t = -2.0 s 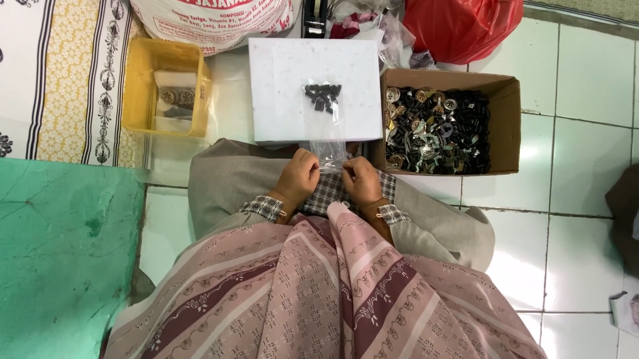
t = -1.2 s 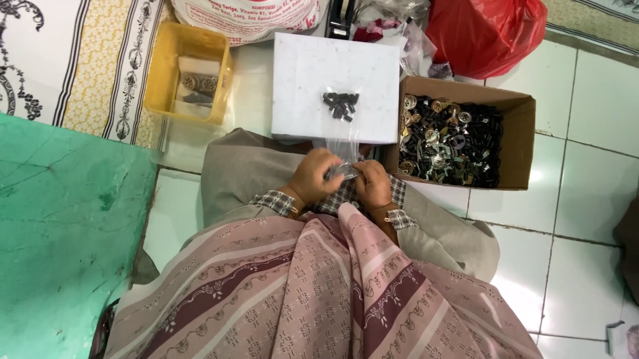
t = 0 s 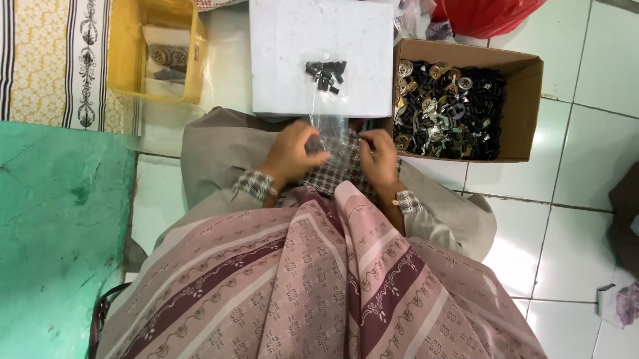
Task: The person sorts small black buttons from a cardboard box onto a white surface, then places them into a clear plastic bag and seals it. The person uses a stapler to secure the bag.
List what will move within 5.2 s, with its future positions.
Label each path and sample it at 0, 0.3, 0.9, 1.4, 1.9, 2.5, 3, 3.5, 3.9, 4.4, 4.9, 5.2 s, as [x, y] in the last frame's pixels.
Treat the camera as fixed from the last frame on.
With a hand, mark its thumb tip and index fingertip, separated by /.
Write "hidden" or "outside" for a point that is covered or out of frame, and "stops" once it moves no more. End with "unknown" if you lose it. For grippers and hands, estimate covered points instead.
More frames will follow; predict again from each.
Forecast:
left hand: [331, 160]/[317, 140] [323, 161]/[319, 145] [311, 163]/[310, 162] [313, 165]/[313, 163] [326, 124]/[330, 114] [307, 151]/[315, 140] [313, 183]/[322, 151] [319, 158]/[317, 153] [311, 156]/[306, 157] [322, 162]/[317, 151] [332, 140]/[340, 110] [334, 152]/[337, 126]
right hand: [364, 138]/[360, 132] [320, 123]/[312, 107] [319, 129]/[312, 105] [322, 187]/[327, 150] [337, 166]/[338, 163] [350, 150]/[347, 143] [341, 159]/[338, 151] [340, 160]/[341, 157] [349, 157]/[349, 157] [346, 158]/[344, 156] stops

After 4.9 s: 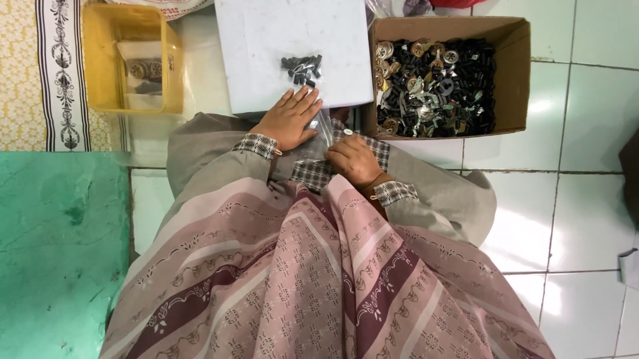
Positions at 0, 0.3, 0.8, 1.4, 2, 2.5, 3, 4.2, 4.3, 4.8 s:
left hand: [316, 134]/[320, 103] [316, 146]/[317, 120] [308, 160]/[312, 147] [304, 157]/[306, 154] [299, 157]/[298, 151] [297, 149]/[296, 146] [294, 144]/[294, 142] [296, 150]/[295, 141] [300, 149]/[297, 143] [301, 147]/[298, 150]
right hand: [329, 154]/[327, 154] [329, 153]/[329, 153] [332, 154]/[331, 155] [335, 148]/[331, 145] [332, 144]/[333, 143] [333, 142]/[334, 144] [335, 142]/[336, 146] [330, 142]/[337, 137] stops

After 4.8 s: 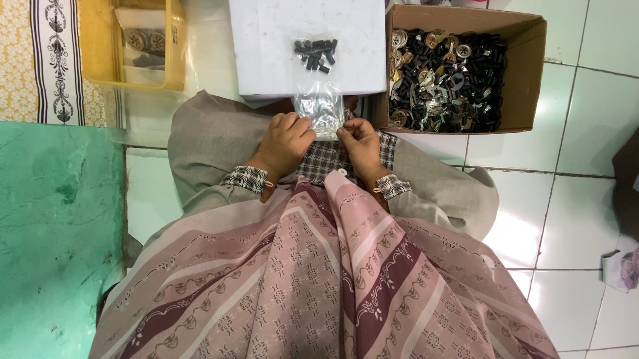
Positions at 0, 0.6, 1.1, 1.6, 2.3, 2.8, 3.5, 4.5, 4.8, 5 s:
clear plastic bag of black buttons: [316, 85] [317, 83] [318, 79] [320, 77] [318, 79] [317, 78] [317, 74] [317, 72] stops
left hand: [310, 133]/[307, 136] [313, 132]/[309, 132] [305, 125]/[304, 123] [304, 122]/[303, 109] [317, 132]/[316, 113] [317, 113]/[311, 117] [309, 107]/[308, 97] [314, 94]/[311, 99] stops
right hand: [339, 129]/[346, 124] [339, 134]/[337, 127] [341, 118]/[343, 121] [343, 112]/[346, 118] [337, 114]/[345, 113] [338, 114]/[349, 104] [338, 102]/[340, 107] [335, 101]/[344, 106] [333, 104]/[342, 90] [327, 115]/[329, 97]

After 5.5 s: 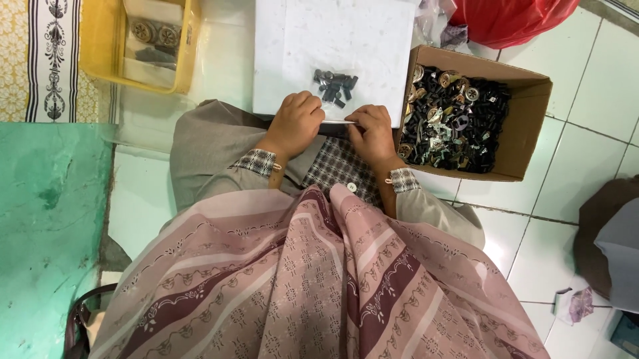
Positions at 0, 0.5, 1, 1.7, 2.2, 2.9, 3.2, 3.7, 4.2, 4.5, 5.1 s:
clear plastic bag of black buttons: [334, 94] [332, 91] [334, 89] [335, 86] [334, 81] [337, 90] stops
left hand: [319, 114]/[317, 119] [322, 103]/[322, 93] [324, 94]/[331, 91] [332, 120]/[338, 82] stops
right hand: [351, 125]/[348, 119] [349, 110]/[350, 102] [344, 97]/[345, 90] [326, 118]/[341, 79] [340, 97]/[349, 72] outside [345, 7]/outside [348, 3]/outside outside outside outside

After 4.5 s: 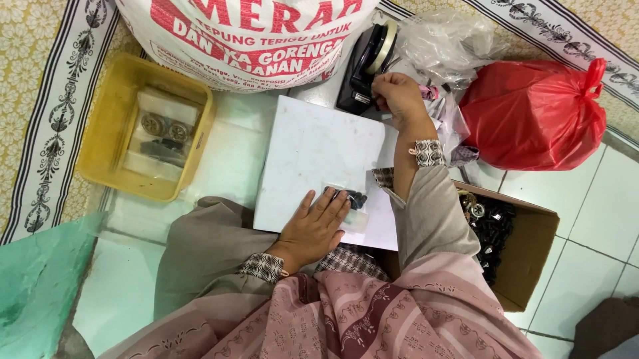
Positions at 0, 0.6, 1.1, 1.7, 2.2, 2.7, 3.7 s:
small piece of clear tape: hidden [369, 97] [366, 101] [373, 139] [382, 181] [350, 212] [349, 210]
left hand: [343, 230]/[351, 202] [342, 233]/[348, 203] [339, 236]/[348, 206] [339, 235]/[348, 204] [341, 234]/[349, 201] [339, 232]/[346, 202] [330, 228]/[343, 216]
right hand: [372, 85]/[373, 86] [369, 98]/[370, 101] [366, 107]/[367, 110] [369, 110]/[376, 114] [382, 181]/[382, 181] [355, 213]/[352, 213] [354, 209]/[350, 210]

